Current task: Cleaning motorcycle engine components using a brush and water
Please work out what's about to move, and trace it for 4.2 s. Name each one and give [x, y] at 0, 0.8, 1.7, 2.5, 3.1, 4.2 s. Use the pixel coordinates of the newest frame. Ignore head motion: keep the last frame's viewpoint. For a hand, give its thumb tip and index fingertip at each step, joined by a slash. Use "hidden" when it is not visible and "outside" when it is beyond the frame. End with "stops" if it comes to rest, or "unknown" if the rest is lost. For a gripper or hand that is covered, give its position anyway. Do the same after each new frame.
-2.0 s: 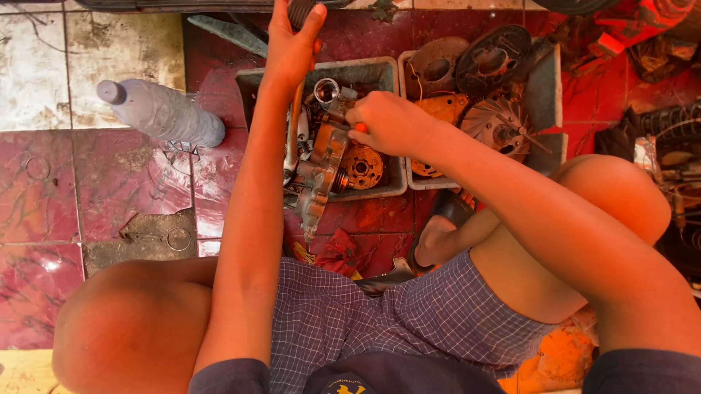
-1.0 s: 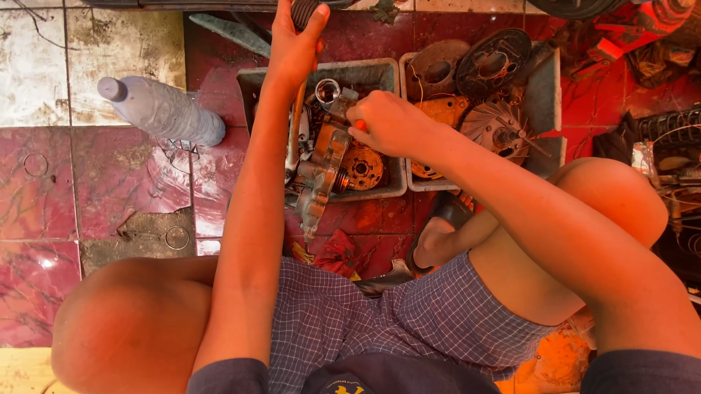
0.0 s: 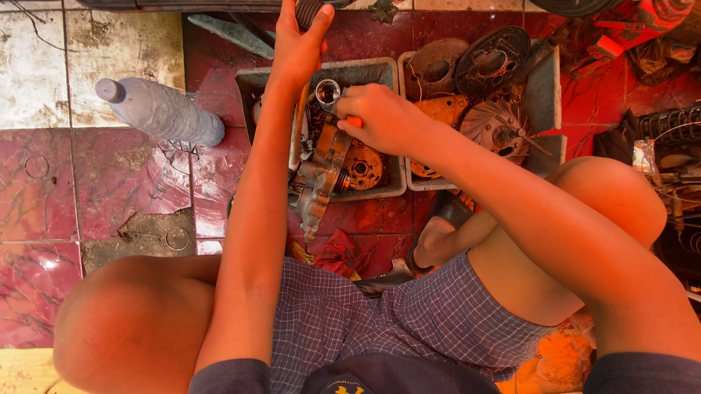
metal engine cover with kick-start lever: [322, 153] [319, 156] [333, 170] [336, 161] [336, 161] [325, 149]
orange-handled brush: [349, 118] [333, 173] [345, 142] [355, 115] [354, 117] [357, 106]
left hand: [328, 10]/outside [337, 12]/outside [348, 12]/outside [348, 8]/outside [346, 8]/outside [322, 5]/outside
right hand: [340, 126]/[352, 126] [340, 171]/[334, 169] [333, 149]/[357, 149] [335, 123]/[351, 131] [338, 122]/[356, 126] [341, 120]/[346, 121]

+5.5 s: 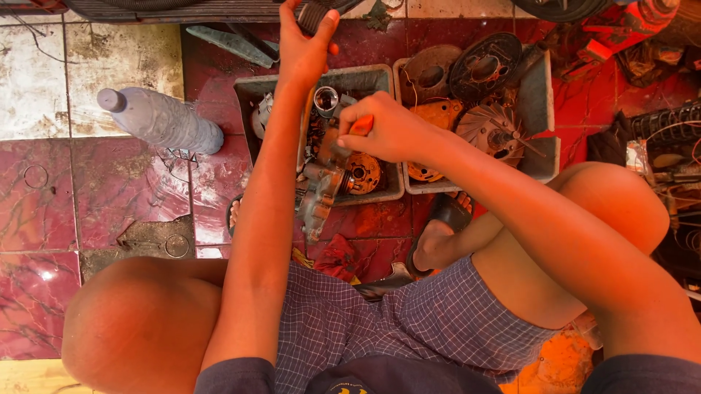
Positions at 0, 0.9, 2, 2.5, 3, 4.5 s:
metal engine cover with kick-start lever: [322, 156] [349, 169] [347, 156] [343, 148] [362, 128] [337, 139]
orange-handled brush: [355, 131] [367, 135] [422, 108] [474, 74] [503, 56] [499, 71]
left hand: [333, 14]/[309, 1] [365, 11]/[351, 1] [346, 11]/[334, 7] [325, 14]/[312, 14] [226, 24]/[212, 25] [218, 96]/[209, 100]
right hand: [336, 141]/[351, 151] [349, 144]/[358, 152] [399, 108]/[411, 115] [449, 71]/[458, 81] [480, 50]/[488, 64] [479, 71]/[487, 78]

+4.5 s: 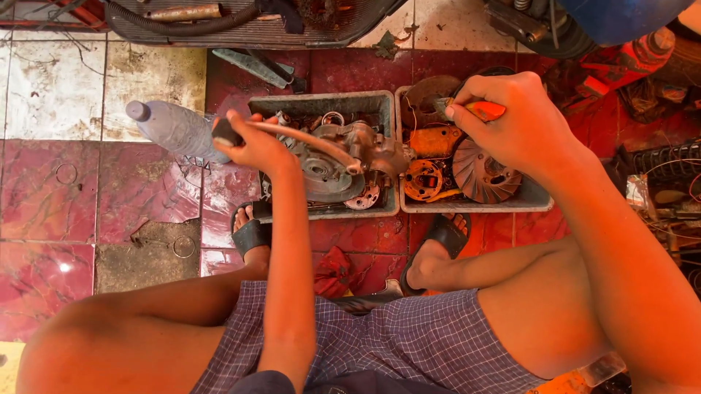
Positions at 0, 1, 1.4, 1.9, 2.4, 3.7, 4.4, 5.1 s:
metal engine cover with kick-start lever: [334, 159] [324, 167] [315, 161] [317, 158] [324, 160] [325, 161] [327, 161] [321, 164]
orange-handled brush: [469, 109] [426, 138] [368, 148] [378, 146] [380, 144] [389, 144] [413, 158] [409, 164]
left hand: [229, 116]/[222, 119] [267, 113]/[234, 118] [272, 113]/[249, 107] [276, 121]/[258, 106] [268, 120]/[258, 103] [267, 121]/[266, 102] [272, 121]/[264, 101] [272, 129]/[264, 104]
right hand: [451, 108]/[458, 114] [417, 135]/[416, 143] [363, 149]/[364, 146] [376, 149]/[376, 154] [379, 144]/[385, 152] [388, 147]/[397, 154] [412, 160]/[419, 163] [409, 163]/[418, 168]

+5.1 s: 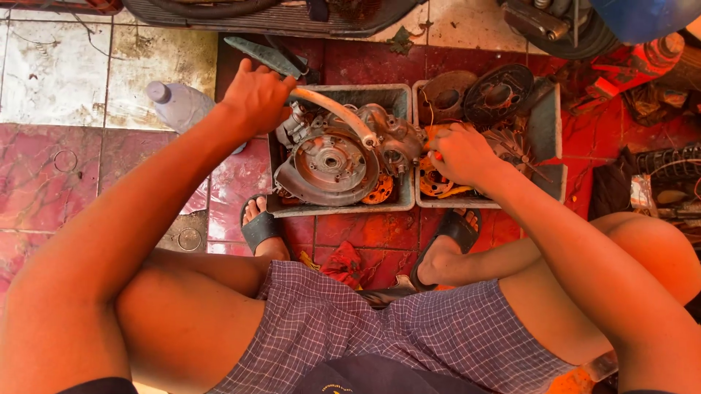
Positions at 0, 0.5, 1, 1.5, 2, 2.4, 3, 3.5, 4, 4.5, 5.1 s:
orange-handled brush: [433, 153] [430, 126] [446, 183] [386, 206] stops
clear plastic water bottle: [188, 109] [188, 109] [188, 109] [188, 109] [188, 109] [196, 122] [207, 119] [263, 188] [467, 99] [548, 57] [520, 76]
left hand: [295, 112]/[287, 87] [294, 123]/[288, 86] [294, 119]/[285, 85] [296, 113]/[285, 81] [298, 115]/[285, 80] [304, 115]/[287, 87] [311, 126]/[292, 101] [302, 100]/[286, 113] [299, 89]/[280, 98] [293, 105]/[277, 100] [297, 106]/[276, 100]
right hand: [433, 151]/[440, 158] [410, 113]/[442, 129] [444, 187]/[440, 188] [385, 214]/[390, 206] [359, 220]/[367, 207] [224, 180]/[231, 144] [186, 142]/[204, 89] [244, 206]/[264, 173] [436, 170]/[458, 88] [506, 103]/[557, 18] [485, 120]/[538, 23]

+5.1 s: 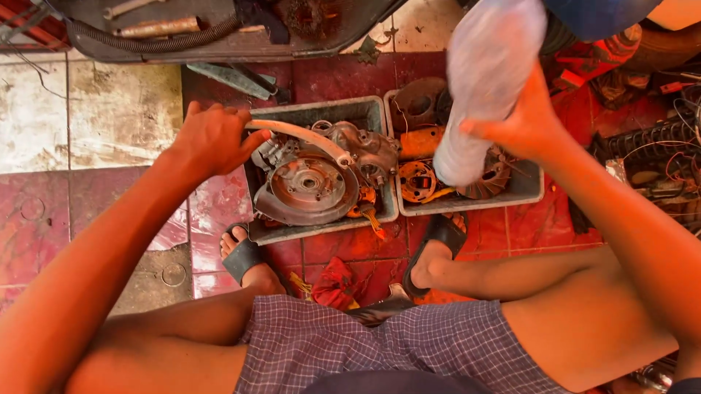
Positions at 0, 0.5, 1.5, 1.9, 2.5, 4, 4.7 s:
clear plastic water bottle: [485, 88] [435, 144] [476, 133] [499, 130] [496, 127] [440, 143] [436, 136]
right hand: [456, 133]/[496, 35] [426, 185]/[426, 113] [437, 168]/[417, 107] [449, 167]/[431, 108] [440, 170]/[420, 102] [431, 171]/[424, 103] [428, 166]/[422, 95]

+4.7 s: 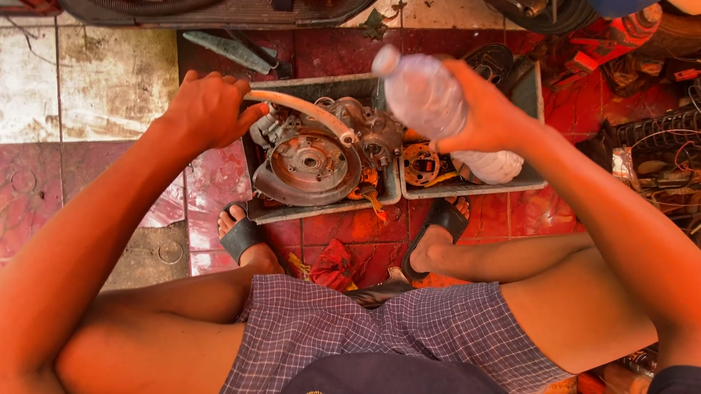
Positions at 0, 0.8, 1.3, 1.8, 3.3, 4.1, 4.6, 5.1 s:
clear plastic water bottle: [447, 113] [458, 120] [485, 123] [487, 140] [519, 104] [571, 95] [554, 96] [435, 15]
right hand: [436, 145]/[434, 68] [417, 158]/[411, 84] [426, 160]/[422, 87] [424, 176]/[415, 109] [489, 129]/[541, 61] [531, 114]/[617, 67] [511, 109]/[593, 64] [404, 26]/[483, 5]

